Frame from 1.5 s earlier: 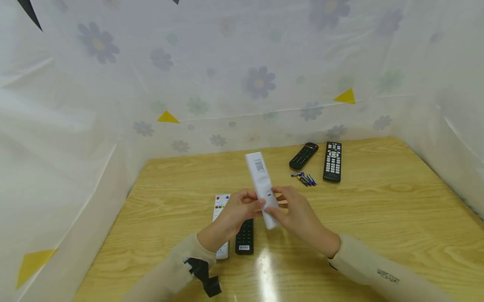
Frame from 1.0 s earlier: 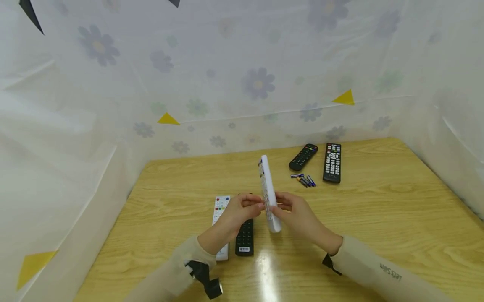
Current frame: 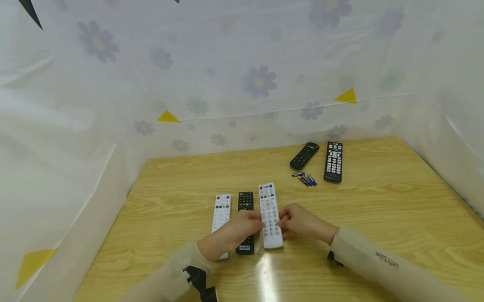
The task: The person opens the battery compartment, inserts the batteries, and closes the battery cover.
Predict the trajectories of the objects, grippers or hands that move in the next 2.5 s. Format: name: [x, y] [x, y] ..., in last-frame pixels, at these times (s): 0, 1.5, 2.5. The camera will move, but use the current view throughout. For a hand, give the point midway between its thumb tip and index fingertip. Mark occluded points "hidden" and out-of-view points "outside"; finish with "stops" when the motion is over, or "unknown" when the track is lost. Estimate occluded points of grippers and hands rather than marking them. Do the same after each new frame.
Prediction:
left hand: [268, 222] [286, 165] [307, 167]
right hand: [280, 225] [302, 224] [306, 224]

